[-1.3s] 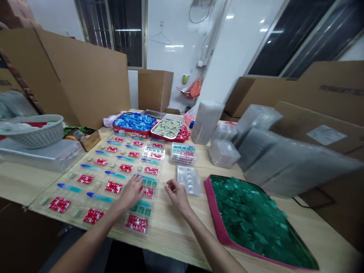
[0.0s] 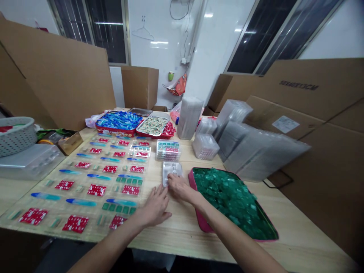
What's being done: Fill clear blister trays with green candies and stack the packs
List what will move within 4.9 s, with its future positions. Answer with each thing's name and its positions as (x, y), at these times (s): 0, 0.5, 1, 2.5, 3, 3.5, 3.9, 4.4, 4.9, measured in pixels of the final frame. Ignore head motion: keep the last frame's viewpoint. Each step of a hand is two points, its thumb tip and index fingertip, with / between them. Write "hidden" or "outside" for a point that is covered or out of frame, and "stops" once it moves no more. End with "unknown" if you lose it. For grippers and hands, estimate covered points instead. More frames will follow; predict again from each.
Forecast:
clear blister tray: hidden (167, 201) (176, 227) (175, 228) (173, 228) (172, 225) (170, 222) stops
green square candy: hidden hidden hidden (179, 212) (174, 205) stops
green square candy: hidden hidden hidden hidden (204, 201) (174, 214) (172, 210) stops
green square candy: hidden hidden hidden hidden hidden hidden hidden (180, 214) (175, 224)
left hand: (170, 215)/(169, 201) (166, 195)/(169, 194) (182, 246)/(184, 231) (180, 257)/(185, 236) (178, 252)/(182, 235) (178, 251)/(182, 233) (174, 245)/(178, 228) (182, 219)/(183, 222) (175, 224)/(173, 227)
right hand: (172, 185)/(169, 187) (172, 206)/(169, 206) (223, 200)/(222, 199) (187, 207)/(182, 208) (207, 203)/(198, 199) (177, 216)/(174, 218) (214, 198)/(208, 198) (181, 219)/(179, 208) (177, 225)/(173, 220)

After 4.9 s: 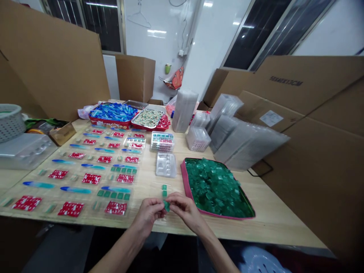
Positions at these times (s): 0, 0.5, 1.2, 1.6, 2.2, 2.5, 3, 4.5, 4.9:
green square candy: (167, 205) (166, 205) (166, 215) (164, 200) stops
green square candy: hidden hidden hidden hidden hidden hidden (174, 202) (162, 207) (162, 208)
left hand: (166, 204)/(165, 208) (167, 206)/(164, 208) (167, 214)/(168, 218) (159, 209)/(162, 211) (160, 208)/(159, 211) (161, 208)/(160, 211) (170, 208)/(170, 207) (154, 200)/(155, 205) (156, 202)/(156, 205)
right hand: (168, 205)/(165, 202) (167, 207)/(165, 203) (168, 212)/(168, 211) (167, 200)/(164, 201) (192, 197)/(189, 195) (224, 200)/(219, 198) (177, 205)/(176, 203) (165, 206)/(161, 212) (180, 202)/(174, 200)

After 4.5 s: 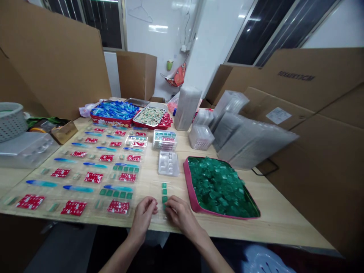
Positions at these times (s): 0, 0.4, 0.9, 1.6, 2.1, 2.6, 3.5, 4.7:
clear blister tray: (161, 201) (161, 201) (161, 201) (161, 201) (160, 203) (158, 216) (132, 154) (133, 155)
green square candy: (164, 185) (164, 185) (164, 185) (164, 185) (164, 185) (165, 200) (139, 150) (142, 152)
green square candy: (164, 192) (164, 192) (164, 192) (164, 192) (164, 192) (163, 207) (135, 149) (137, 151)
green square candy: (164, 199) (164, 199) (164, 199) (164, 199) (164, 199) (162, 216) (132, 149) (133, 151)
green square candy: (165, 207) (164, 208) (164, 208) (164, 208) (164, 208) (159, 224) (128, 149) (129, 151)
green square candy: hidden hidden (195, 200) (168, 208) (163, 217) (155, 235) (122, 148) (124, 150)
left hand: (156, 200)/(158, 204) (158, 202)/(158, 205) (167, 206)/(166, 203) (168, 209)/(165, 208) (155, 222)/(159, 225) (150, 242)/(154, 249) (119, 152)/(119, 153) (159, 197)/(159, 187)
right hand: (168, 206)/(164, 211) (183, 202)/(177, 200) (197, 198)/(197, 203) (170, 211)/(168, 208) (167, 218)/(161, 220) (177, 212)/(174, 207) (142, 148)/(145, 152) (165, 173)/(164, 173)

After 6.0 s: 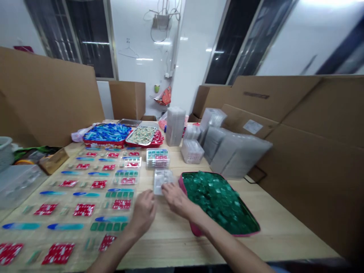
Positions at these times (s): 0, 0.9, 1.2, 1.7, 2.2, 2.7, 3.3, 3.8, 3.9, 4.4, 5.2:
clear blister tray: (162, 190) (167, 235) (164, 239) stops
green square candy: hidden hidden (194, 212) (168, 219) (166, 221) (164, 223) (161, 216) (162, 214) (163, 213) (167, 217) (164, 214)
left hand: (154, 202)/(156, 201) (170, 257)/(171, 231) (169, 230)/(170, 220) (168, 212)/(164, 206) (164, 214)/(165, 209) (162, 215)/(165, 215) (161, 210)/(161, 210) (164, 208)/(160, 210) (162, 206)/(160, 211) (162, 228)/(165, 223) (157, 226)/(160, 224)
right hand: (166, 197)/(162, 197) (221, 204)/(215, 202) (197, 211)/(193, 209) (166, 210)/(167, 208) (170, 212)/(166, 212) (170, 214)/(166, 215) (168, 215)/(163, 214) (165, 213)/(164, 210) (166, 213)/(165, 209) (178, 225)/(167, 224) (192, 212)/(186, 212)

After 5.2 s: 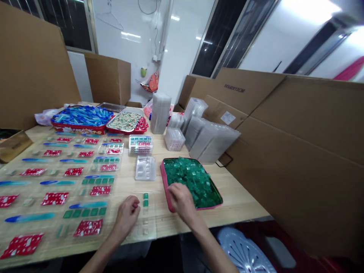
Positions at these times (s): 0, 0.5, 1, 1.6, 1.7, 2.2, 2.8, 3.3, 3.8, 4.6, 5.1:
green square candy: hidden hidden hidden hidden hidden hidden hidden (148, 204) (150, 223) (143, 213) (144, 212)
left hand: (138, 207)/(141, 206) (147, 211)/(148, 209) (151, 208)/(148, 206) (147, 207)/(145, 204) (147, 208)/(146, 206) (141, 210)/(145, 211) (145, 206)/(146, 206) (149, 205)/(148, 210) (148, 224)/(146, 228) (141, 216)/(145, 212) (141, 214)/(147, 214)
right hand: (171, 192)/(166, 193) (182, 183)/(179, 186) (148, 206)/(150, 204) (148, 207)/(151, 204) (148, 209)/(150, 207) (153, 207)/(147, 209) (179, 186)/(175, 187) (152, 210)/(147, 210) (148, 222)/(151, 218) (150, 210)/(144, 212) (178, 193)/(173, 194)

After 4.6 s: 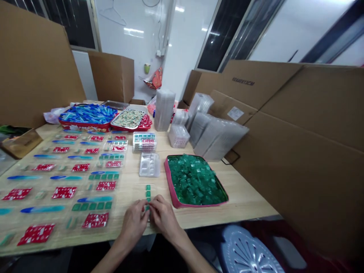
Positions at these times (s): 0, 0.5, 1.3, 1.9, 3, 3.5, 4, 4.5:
clear blister tray: (146, 204) (146, 204) (146, 204) (144, 203) (135, 219) (112, 172) (114, 136) (116, 139)
green square candy: (148, 187) (148, 187) (148, 187) (148, 187) (142, 203) (125, 165) (120, 136) (122, 137)
green square candy: (148, 194) (148, 194) (148, 194) (148, 194) (143, 209) (121, 167) (118, 137) (119, 138)
green square candy: (148, 200) (148, 200) (148, 200) (148, 200) (144, 215) (119, 169) (116, 140) (118, 141)
green square candy: (147, 208) (148, 207) (148, 207) (148, 207) (142, 223) (112, 170) (112, 139) hidden
green square candy: hidden (178, 188) (151, 209) (149, 216) (139, 233) (103, 170) (107, 138) hidden
left hand: (146, 211)/(150, 207) (146, 209)/(151, 209) (152, 206)/(148, 205) (145, 213)/(148, 217) (133, 233)/(140, 228) (103, 171)/(103, 168) unknown
right hand: (154, 205)/(148, 207) (182, 190)/(178, 191) (152, 209)/(155, 207) (156, 215)/(151, 216) (158, 204)/(155, 196) (132, 181)/(132, 177) (123, 147)/(125, 146) (123, 146)/(126, 147)

